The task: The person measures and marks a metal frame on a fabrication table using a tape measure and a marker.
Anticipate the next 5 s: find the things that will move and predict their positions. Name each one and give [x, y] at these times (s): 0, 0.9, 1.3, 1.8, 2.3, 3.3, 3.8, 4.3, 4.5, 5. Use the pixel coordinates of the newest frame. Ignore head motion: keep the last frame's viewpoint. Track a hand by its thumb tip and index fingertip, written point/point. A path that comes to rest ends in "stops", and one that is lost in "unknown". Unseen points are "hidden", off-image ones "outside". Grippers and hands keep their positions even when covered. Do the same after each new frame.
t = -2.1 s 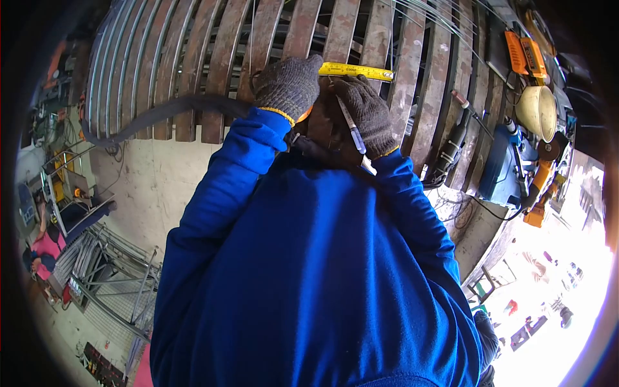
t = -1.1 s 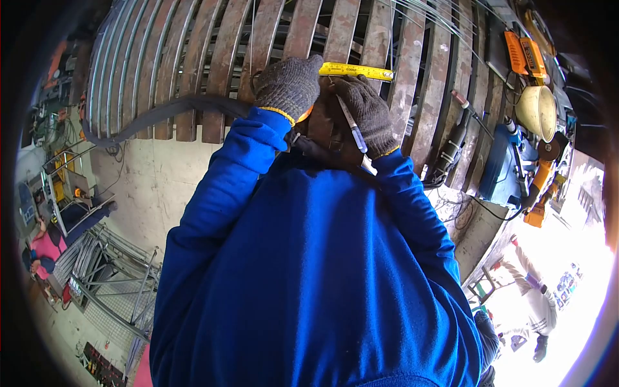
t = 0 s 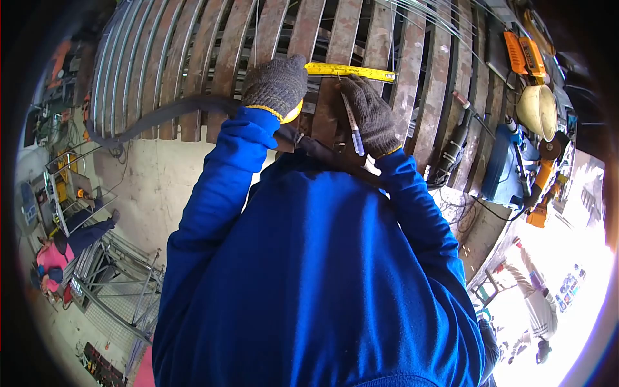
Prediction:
yellow and orange tape measure: [291, 110] [291, 113] [292, 111] [280, 109] [276, 105] [273, 108] [274, 110] [288, 113] stops
red and white marker pen: [352, 124] [349, 119] [394, 88] [390, 87] [392, 97] [344, 103] [347, 114] [375, 119] [366, 121] [369, 120]
right hand: [349, 105]/[343, 83] [341, 100]/[335, 76] [394, 80]/[388, 58] [388, 96]/[394, 70] [390, 95]/[401, 73] [328, 93]/[336, 79] [337, 95]/[342, 82] [354, 97]/[356, 82] [345, 100]/[344, 84] [346, 101]/[348, 87]

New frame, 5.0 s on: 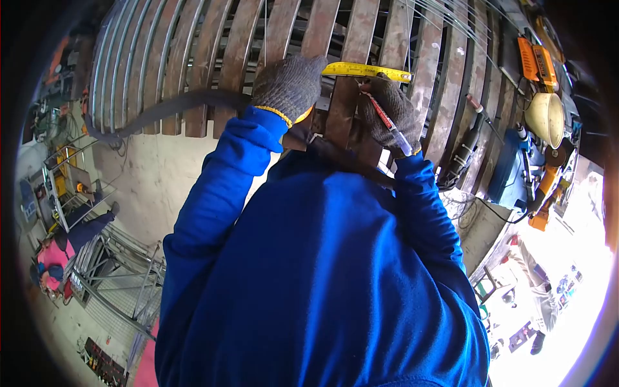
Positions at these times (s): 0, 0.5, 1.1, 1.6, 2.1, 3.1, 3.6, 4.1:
red and white marker pen: [387, 122] [373, 118] [376, 117] [375, 115] [374, 114] [376, 113] [371, 113] [370, 113]
right hand: [364, 101]/[367, 86] [345, 101]/[348, 83] [347, 97]/[352, 81] [345, 102]/[350, 82] [345, 102]/[348, 84] [346, 101]/[349, 82] [343, 99]/[346, 83] [343, 99]/[344, 83]

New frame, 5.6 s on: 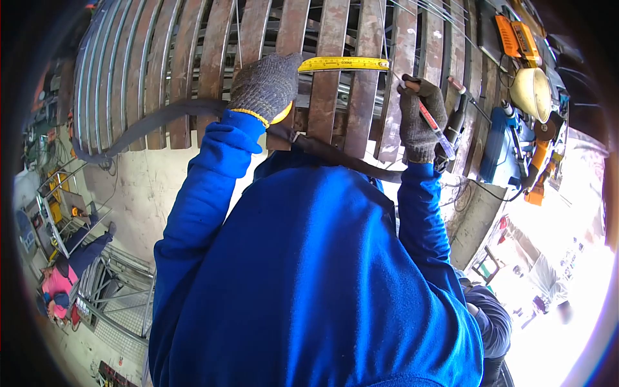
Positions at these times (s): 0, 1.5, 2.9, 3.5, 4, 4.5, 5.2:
yellow and orange tape measure: [280, 110] [282, 118] hidden hidden [166, 60] stops
red and white marker pen: [427, 117] [425, 141] [328, 219] [328, 201] [328, 182] [322, 111] [126, 173]
left hand: [290, 75]/[292, 65] [316, 92]/[303, 72] [191, 33]/[189, 25] unknown
right hand: [404, 90]/[409, 84] [415, 111]/[416, 98] [339, 189]/[357, 186] unknown

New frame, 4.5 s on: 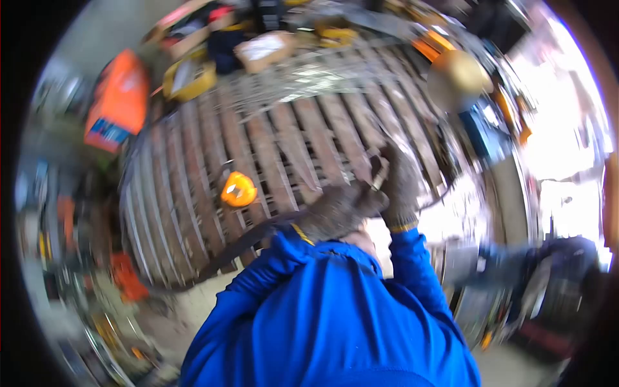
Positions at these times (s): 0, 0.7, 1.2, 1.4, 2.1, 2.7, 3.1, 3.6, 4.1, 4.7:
red and white marker pen: [380, 176] [303, 269] outside outside outside [321, 370] [376, 293] [257, 194] [231, 163] [217, 173]
left hand: [383, 200]/[373, 199] [289, 287]/[277, 280] [275, 379]/[265, 373] [277, 383]/[265, 379] [288, 385]/[279, 381] [319, 351]/[307, 347] [370, 287]/[360, 283] [246, 202]/[238, 201] [226, 170]/[223, 165] [195, 158]/[193, 152]
right hand: [382, 164]/[387, 148] [274, 232]/[280, 236] [258, 353]/[249, 341] [256, 385]/[260, 377] [272, 386]/[275, 382] [303, 355]/[294, 355] [369, 275]/[356, 275] [419, 158]/[408, 162] [391, 174]/[383, 174] [471, 249]/[456, 211]

